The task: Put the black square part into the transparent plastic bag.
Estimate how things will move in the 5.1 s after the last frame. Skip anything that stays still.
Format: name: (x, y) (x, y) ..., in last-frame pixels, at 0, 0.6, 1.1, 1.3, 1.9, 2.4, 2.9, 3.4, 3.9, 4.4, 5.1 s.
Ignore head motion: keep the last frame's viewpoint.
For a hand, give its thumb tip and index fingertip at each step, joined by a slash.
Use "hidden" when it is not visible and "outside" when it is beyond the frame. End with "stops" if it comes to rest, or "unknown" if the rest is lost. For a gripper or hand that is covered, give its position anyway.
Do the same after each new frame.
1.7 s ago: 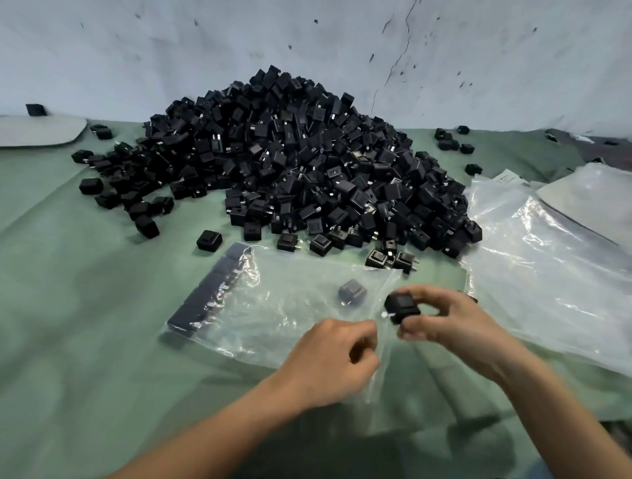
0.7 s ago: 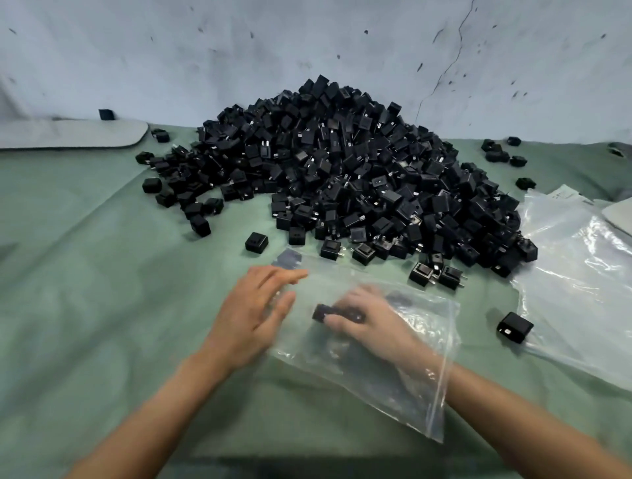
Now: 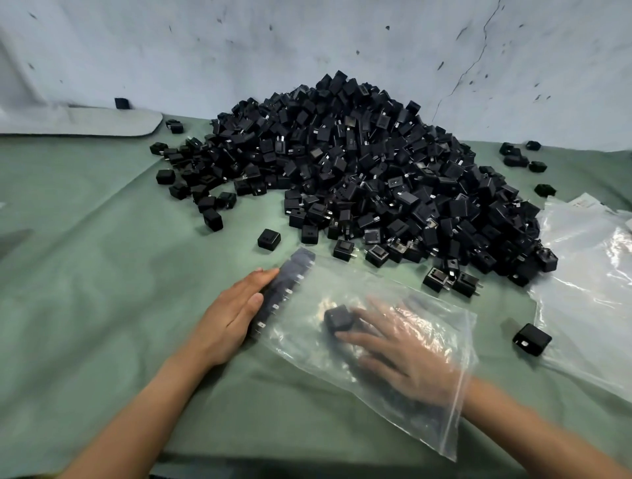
clear zip bag: (365, 341) (361, 337) (364, 338) (366, 339) (389, 353) (389, 353) (389, 353) (389, 353) (383, 339) hidden hidden
black square plug adapter: (339, 318) (286, 333) (271, 332) stops
black square plug adapter: (269, 239) (269, 239) (269, 239) (269, 239) (312, 234) (422, 308) (418, 356) (455, 385) (506, 388) hidden hidden
left hand: (261, 291)/(275, 268) (257, 289)/(279, 270) (258, 290)/(280, 272) (261, 279)/(267, 256) (318, 243)/(329, 234) (420, 280)/(458, 301) (438, 286)/(450, 363) (489, 310)/(458, 378) (530, 418)/(468, 397) unknown
right hand: (355, 354)/(334, 333) (317, 343)/(294, 333) (305, 352)/(279, 339) (344, 350)/(317, 336) (509, 376)/(487, 371) (442, 347)/(407, 330) (452, 382)/(421, 384) (488, 411)/(449, 411) (516, 416)/(501, 419) unknown

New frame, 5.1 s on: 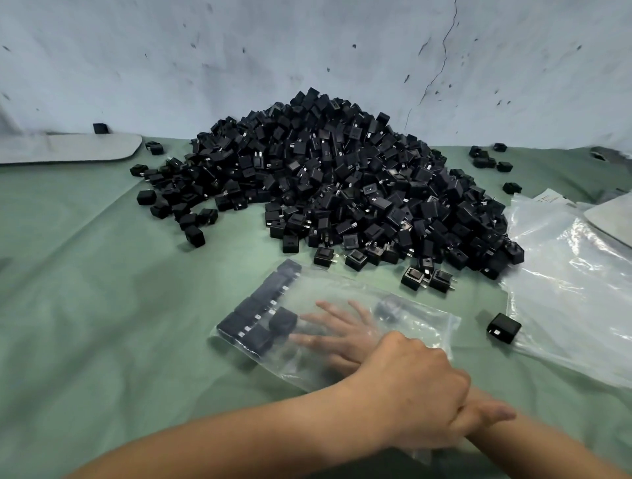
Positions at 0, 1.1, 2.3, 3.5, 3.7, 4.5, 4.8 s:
black square plug adapter: (355, 260) hidden (462, 313) (297, 307) (292, 304) (291, 311) (289, 310)

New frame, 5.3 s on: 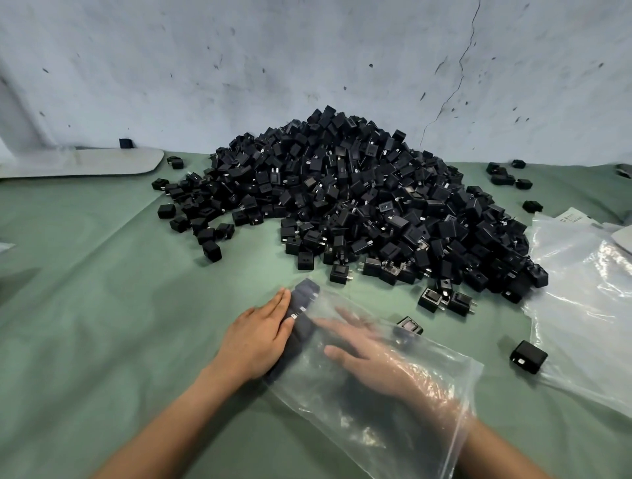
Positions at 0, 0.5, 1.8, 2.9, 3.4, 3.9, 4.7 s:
clear zip bag: (375, 377) (374, 379) (367, 384) (357, 374) (356, 372) (369, 381) (368, 381)
black square plug adapter: (408, 331) (408, 331) (451, 325) (490, 438) (376, 346) (329, 315) (320, 312)
left hand: (290, 313)/(289, 283) (299, 322)/(291, 284) (315, 332)/(308, 293) (455, 417)/(442, 420) (471, 416)/(454, 414) (314, 292)/(310, 264) (306, 300)/(306, 276)
right hand: (322, 345)/(312, 317) (331, 359)/(323, 324) (449, 335)/(453, 332) (496, 459)/(483, 464) (480, 392)/(476, 404) (337, 344)/(318, 315) (314, 384)/(296, 348)

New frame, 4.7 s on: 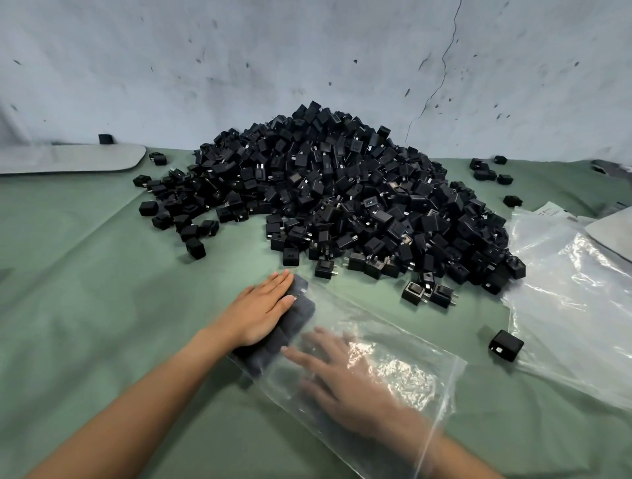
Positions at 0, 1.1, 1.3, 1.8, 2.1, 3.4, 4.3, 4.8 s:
black square plug adapter: (506, 345) (506, 345) (506, 345) (506, 345) (506, 345) (502, 347) (342, 342) (336, 320)
left hand: (290, 296)/(291, 271) (280, 274)/(295, 273) (277, 274)/(293, 273) (286, 276)/(294, 266) (302, 299)/(306, 275) (309, 310)/(318, 281) stops
right hand: (298, 378)/(280, 343) (290, 364)/(276, 331) (293, 357)/(272, 336) (298, 368)/(281, 345) (298, 354)/(285, 326) (526, 361)/(481, 322) (343, 351)/(343, 343) (330, 361)/(324, 326)

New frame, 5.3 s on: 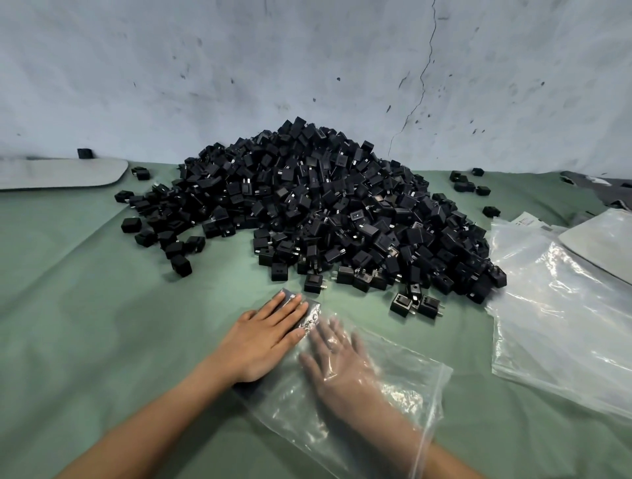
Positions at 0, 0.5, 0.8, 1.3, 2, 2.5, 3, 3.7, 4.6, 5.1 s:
clear zip bag: (348, 385) (348, 384) (348, 386) (349, 387) (344, 386) (344, 386) (344, 386) (344, 386) (331, 384) (334, 385)
bunch of black plug adapters: hidden hidden hidden (338, 276) (338, 276) (346, 269) (369, 276) (353, 323) (404, 378) (402, 372)
black square plug adapter: hidden hidden hidden hidden hidden hidden hidden hidden (462, 414) (447, 440)
left hand: (302, 328)/(307, 296) (305, 334)/(305, 296) (303, 333)/(306, 297) (313, 332)/(313, 295) (327, 283)/(333, 255) (361, 282)/(351, 259) (381, 292)/(376, 281) (359, 308)/(373, 293) (464, 449)/(434, 410) (449, 411)/(430, 404)
right hand: (300, 353)/(311, 319) (302, 352)/(308, 317) (297, 348)/(304, 314) (305, 361)/(303, 322) (348, 387)/(347, 382) (347, 374)/(342, 350) (341, 376)/(339, 347) (491, 412)/(476, 401) (445, 434)/(460, 408) (419, 434)/(419, 417)

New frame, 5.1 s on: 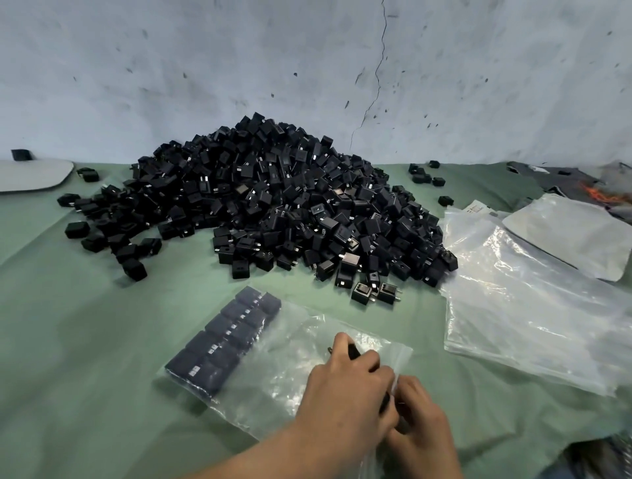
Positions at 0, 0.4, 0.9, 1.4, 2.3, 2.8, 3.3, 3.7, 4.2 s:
clear zip bag: (288, 373) (295, 376) (302, 378) (299, 379) (292, 381) (292, 381) (292, 381) (290, 369) (295, 381)
bunch of black plug adapters: (355, 356) (314, 329) (192, 330) (194, 332) (314, 367) (315, 341) (335, 360) (347, 371) (310, 350)
black square plug adapter: (401, 415) (319, 404) (232, 393) (234, 393) (234, 393) (234, 393) (234, 393) (234, 393) hidden
black square plug adapter: hidden hidden hidden hidden (333, 320) (343, 321) (398, 345) (413, 405) hidden
left hand: (399, 387)/(384, 383) (345, 325)/(335, 337) (209, 290)/(212, 306) (215, 297)/(216, 310) (323, 301)/(350, 335) (359, 345)/(333, 317) (394, 392)/(380, 335) (388, 404)/(373, 392) (345, 342)/(335, 349)

